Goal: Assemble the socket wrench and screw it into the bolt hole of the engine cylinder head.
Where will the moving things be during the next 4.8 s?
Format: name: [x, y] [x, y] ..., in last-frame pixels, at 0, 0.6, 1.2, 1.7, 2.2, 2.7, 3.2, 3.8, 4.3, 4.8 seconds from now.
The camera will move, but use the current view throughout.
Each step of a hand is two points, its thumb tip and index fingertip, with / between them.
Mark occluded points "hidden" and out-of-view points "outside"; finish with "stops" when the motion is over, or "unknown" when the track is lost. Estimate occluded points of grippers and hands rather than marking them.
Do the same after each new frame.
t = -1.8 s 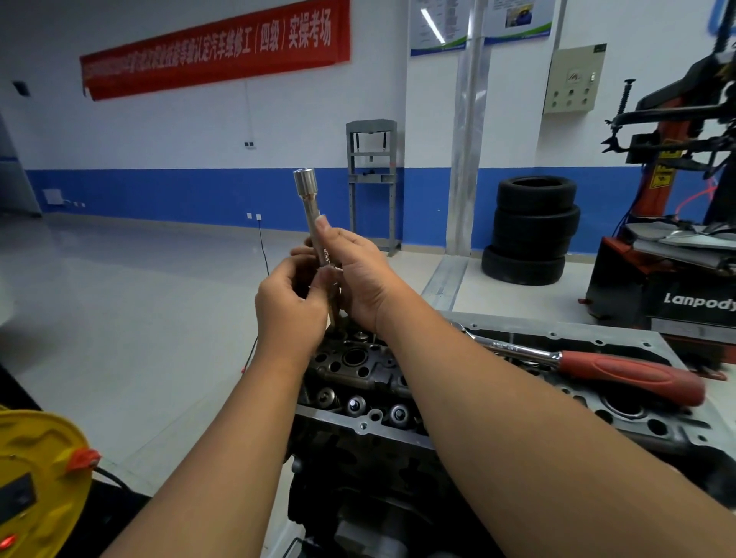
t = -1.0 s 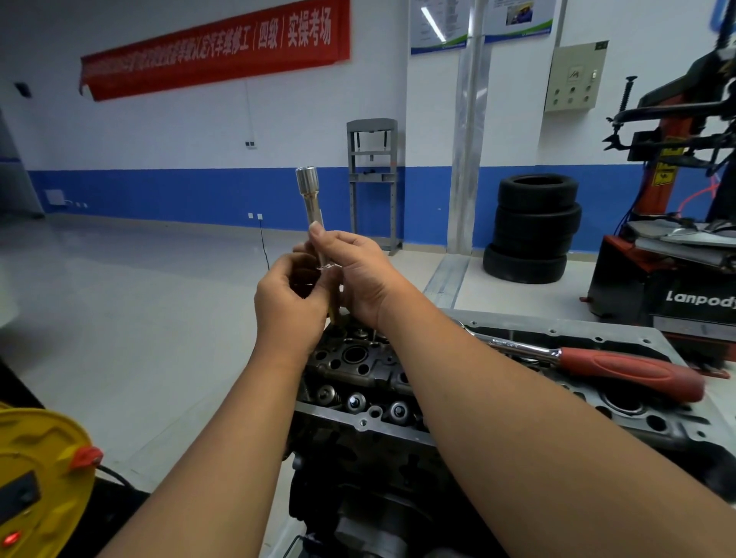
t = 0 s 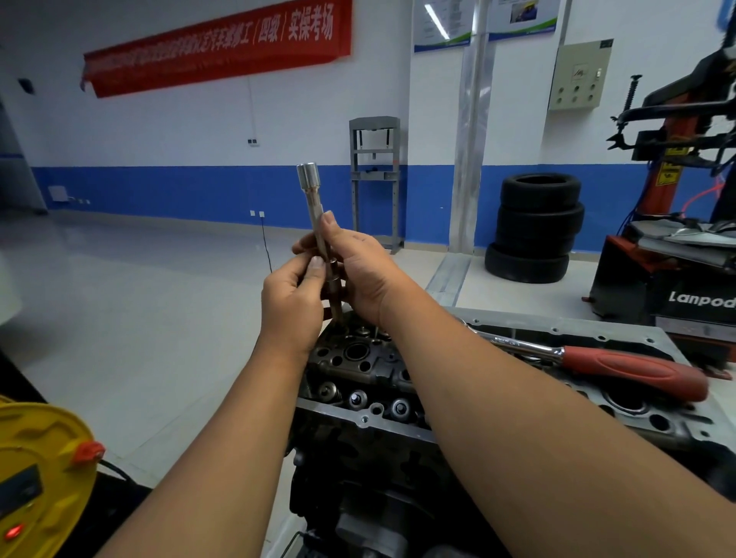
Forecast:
left hand: [319, 256]/[338, 250] [333, 261]/[326, 259] [318, 253]/[341, 260] [320, 254]/[341, 253] [320, 258]/[340, 258] [335, 263]/[333, 255] [331, 255]/[339, 265] [317, 258]/[339, 268] [330, 253]/[330, 268] [331, 254]/[332, 262]
right hand: [318, 215]/[298, 248] [304, 229]/[304, 242] [320, 209]/[303, 237] [317, 209]/[312, 228] [319, 205]/[305, 230] [305, 219]/[308, 235] [310, 218]/[304, 241] [319, 210]/[302, 237] [310, 220]/[308, 239] [310, 219]/[308, 241]

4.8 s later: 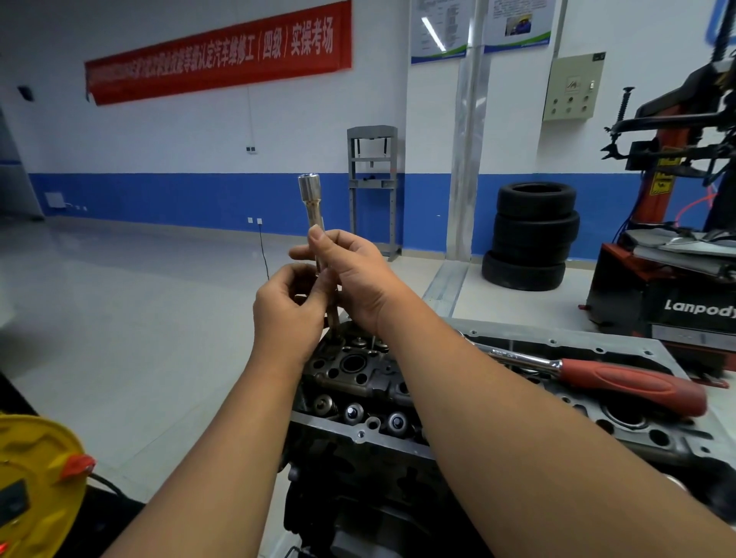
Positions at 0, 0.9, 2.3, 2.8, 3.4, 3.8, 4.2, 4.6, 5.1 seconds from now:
left hand: [328, 264]/[329, 272] [315, 263]/[335, 268] [331, 268]/[334, 260] [343, 282]/[327, 266] [326, 267]/[341, 259] [331, 271]/[321, 267] [309, 262]/[331, 271] [307, 266]/[327, 269] [326, 266]/[327, 269]
right hand: [307, 229]/[304, 252] [313, 224]/[294, 257] [307, 231]/[308, 245] [308, 237]/[306, 244] [314, 230]/[301, 253] [343, 252]/[338, 273] [340, 299]/[338, 313] [341, 307]/[341, 315] [301, 241]/[310, 254]

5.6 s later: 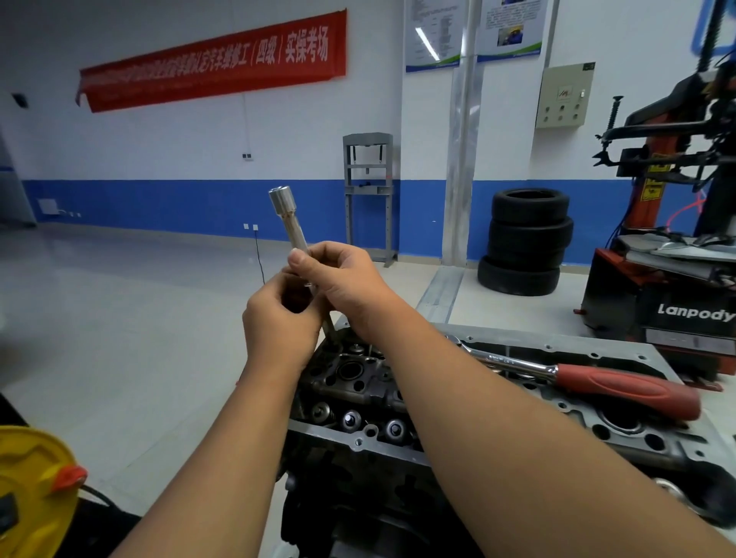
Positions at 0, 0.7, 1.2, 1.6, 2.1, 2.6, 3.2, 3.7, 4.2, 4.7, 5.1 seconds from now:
chrome socket extension bar with bit: [307, 265] [312, 265] [315, 262] [314, 262] [322, 259] [313, 261] [311, 264] [318, 262] [321, 261] [315, 263] [315, 266]
left hand: [322, 282]/[321, 278] [328, 282]/[327, 266] [332, 278]/[326, 272] [329, 277]/[321, 269] [320, 275]/[332, 262] [311, 275]/[326, 262] [317, 275]/[327, 265] [315, 279]/[327, 271] [331, 278]/[328, 277] stops
right hand: [291, 257]/[293, 269] [306, 238]/[295, 263] [305, 242]/[299, 262] [297, 248]/[299, 268] [307, 241]/[300, 267] [311, 236]/[296, 264] [310, 239]/[293, 268] [310, 242]/[298, 266] [305, 250]/[313, 263] [306, 243]/[303, 265] [304, 245]/[303, 261]

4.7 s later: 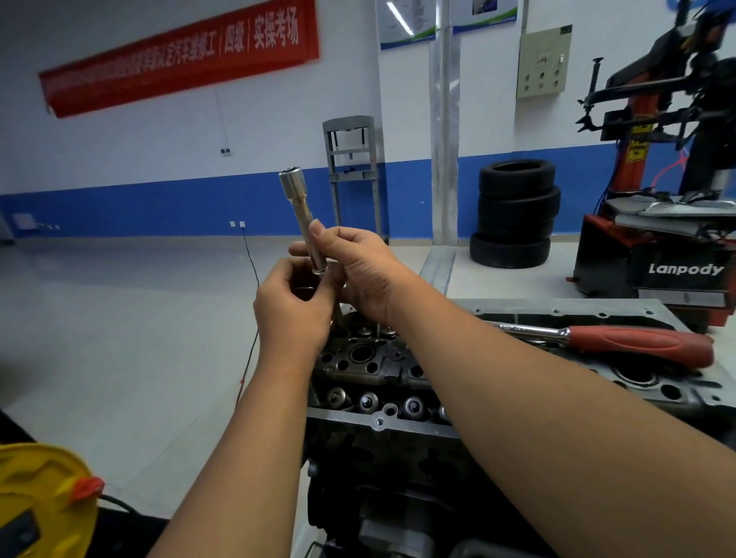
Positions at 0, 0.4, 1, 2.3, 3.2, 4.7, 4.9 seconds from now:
left hand: [335, 258]/[330, 264] [336, 265]/[326, 266] [320, 261]/[337, 248] [319, 259]/[332, 252] [322, 264]/[322, 261] [316, 258]/[327, 244] [323, 261]/[315, 264]

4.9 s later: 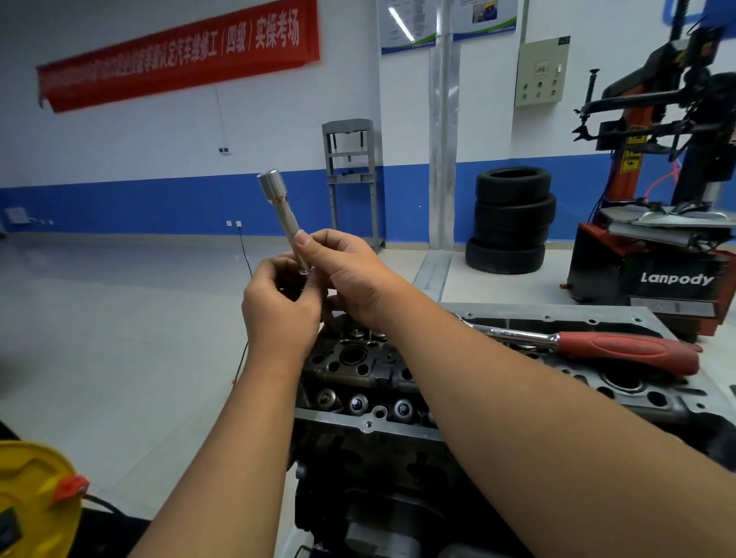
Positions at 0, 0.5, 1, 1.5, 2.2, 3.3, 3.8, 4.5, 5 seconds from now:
left hand: [317, 263]/[308, 265] [310, 264]/[315, 259] [315, 261]/[309, 255] [316, 258]/[322, 241] [314, 266]/[315, 253] [315, 266]/[319, 253] [318, 265]/[310, 260] stops

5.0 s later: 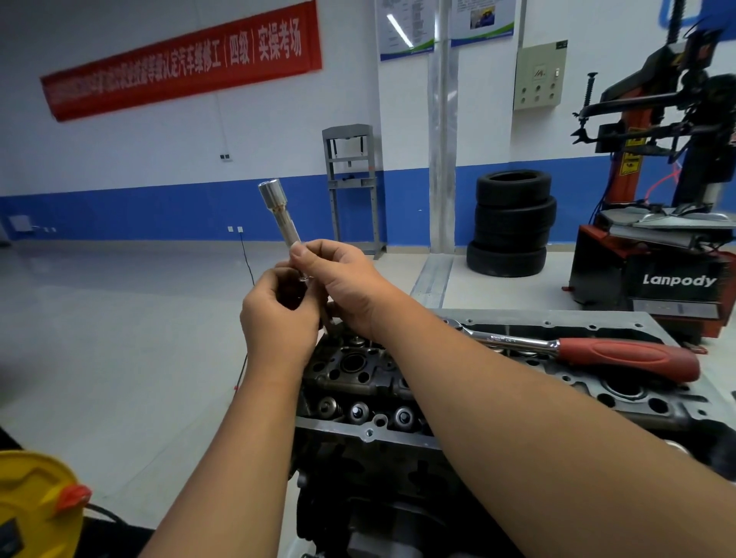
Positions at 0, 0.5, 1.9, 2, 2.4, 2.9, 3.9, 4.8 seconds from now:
chrome socket extension bar with bit: [301, 258] [302, 256] [308, 255] [306, 255] [312, 254] [302, 202] [465, 214] hidden
long dark cylinder head bolt: hidden hidden hidden hidden hidden [312, 318] [426, 244] hidden
left hand: [314, 271]/[313, 267] [309, 266]/[317, 258] [321, 277]/[314, 270] [319, 276]/[311, 269] [273, 332]/[280, 327] [345, 351]/[330, 317] [426, 224]/[446, 237] unknown
right hand: [292, 248]/[290, 264] [298, 236]/[282, 266] [292, 239]/[293, 264] [294, 238]/[290, 268] [302, 231]/[304, 280] [307, 169]/[300, 236] [418, 184]/[430, 207] unknown

